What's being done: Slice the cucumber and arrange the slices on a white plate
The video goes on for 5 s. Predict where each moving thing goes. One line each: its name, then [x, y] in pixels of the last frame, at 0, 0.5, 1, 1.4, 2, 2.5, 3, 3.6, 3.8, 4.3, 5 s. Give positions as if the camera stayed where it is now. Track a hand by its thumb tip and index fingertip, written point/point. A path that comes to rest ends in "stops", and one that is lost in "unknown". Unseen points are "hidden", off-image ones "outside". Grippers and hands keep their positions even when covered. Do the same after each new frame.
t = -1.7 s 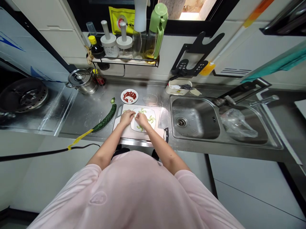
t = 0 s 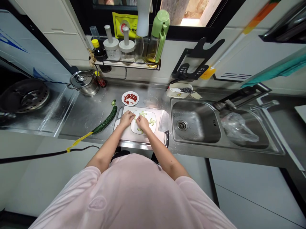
thin cucumber slice: hidden hidden hidden hidden hidden [126, 114] [126, 114] [137, 114] stops
left hand: [134, 117]/[136, 116] [135, 118]/[136, 116] [134, 118]/[136, 116] [134, 118]/[135, 116] [134, 118]/[135, 116] [126, 115]/[124, 112] [126, 114]/[125, 112] [138, 116]/[137, 112] [139, 116]/[137, 111] [135, 110]/[142, 121] [137, 116]/[136, 114]
right hand: [137, 119]/[138, 120] [137, 121]/[137, 120] [136, 121]/[137, 120] [137, 121]/[137, 120] [137, 121]/[138, 120] [140, 119]/[139, 119] [143, 120]/[142, 121] [140, 113]/[139, 113] [140, 114]/[139, 115] [141, 113]/[140, 115] [139, 115]/[139, 117]

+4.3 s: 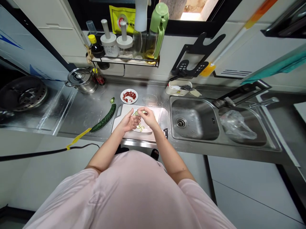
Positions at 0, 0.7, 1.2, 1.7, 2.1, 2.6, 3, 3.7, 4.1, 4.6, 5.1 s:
left hand: [133, 108]/[140, 119] [135, 114]/[135, 112] [136, 114]/[134, 109] [136, 114]/[134, 108] [136, 114]/[134, 109] [134, 114]/[134, 111] [133, 117]/[133, 115] [132, 118]/[133, 117] [133, 118]/[133, 117] [133, 120]/[136, 119] [132, 120]/[135, 119]

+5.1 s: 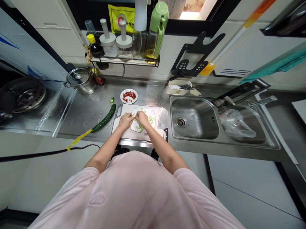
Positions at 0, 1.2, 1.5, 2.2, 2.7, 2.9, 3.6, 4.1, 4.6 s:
left hand: [132, 120]/[135, 119] [132, 119]/[135, 119] [132, 119]/[135, 119] [131, 119]/[135, 119] [132, 119]/[135, 119] [132, 119]/[135, 119] [123, 114]/[124, 110] [121, 102]/[121, 98] [123, 99]/[124, 97]
right hand: [137, 116]/[137, 116] [137, 117]/[138, 116] [137, 117]/[138, 116] [139, 117]/[138, 117] [139, 117]/[138, 117] [139, 117]/[138, 117] [158, 114]/[157, 115] [156, 119]/[155, 120] [157, 121]/[157, 121]

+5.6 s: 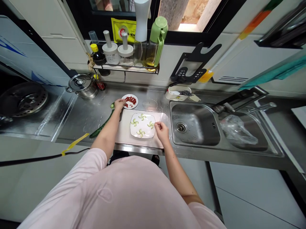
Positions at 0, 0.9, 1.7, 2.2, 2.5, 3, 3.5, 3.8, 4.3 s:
small red chili piece: [126, 102] [137, 104] [144, 108] [142, 114] [142, 116] stops
left hand: [127, 101]/[125, 101] [138, 105]/[138, 103] [142, 111]/[143, 106] [139, 114]/[139, 111] [140, 116]/[140, 113] stops
right hand: [156, 125]/[155, 125] [150, 114]/[148, 114] [144, 111]/[143, 111] [145, 116]/[144, 117] [144, 117]/[144, 117] [144, 117]/[144, 117] [144, 116]/[144, 116] stops

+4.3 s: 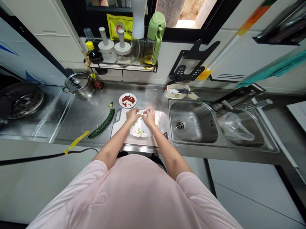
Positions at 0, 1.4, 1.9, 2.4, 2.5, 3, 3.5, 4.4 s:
small red chili piece: hidden hidden hidden hidden hidden [123, 100] [129, 100] [145, 117]
left hand: [140, 115]/[139, 112] [131, 106]/[131, 104] [120, 103]/[121, 101] [123, 102]/[122, 102] [123, 103]/[123, 103] [124, 102]/[123, 101] [131, 101]/[128, 100] [144, 118]/[145, 114]
right hand: [144, 115]/[144, 114] [152, 122]/[150, 120] [155, 125]/[154, 125] [155, 127]/[154, 127] [155, 127]/[154, 127] [155, 127]/[154, 127] [154, 126]/[153, 125] [148, 119]/[147, 118]

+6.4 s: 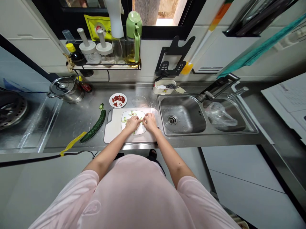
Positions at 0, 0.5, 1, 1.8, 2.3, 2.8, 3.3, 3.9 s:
left hand: [140, 122]/[142, 121] [140, 123]/[142, 122] [140, 123]/[142, 121] [140, 123]/[142, 122] [139, 122]/[141, 121] [135, 119]/[137, 118] [119, 107]/[120, 105] [119, 104]/[120, 104]
right hand: [143, 120]/[143, 121] [144, 120]/[143, 120] [144, 120]/[144, 120] [144, 120]/[144, 120] [145, 119]/[144, 119] [143, 121]/[142, 122] [143, 126]/[143, 126] [144, 128]/[144, 128]

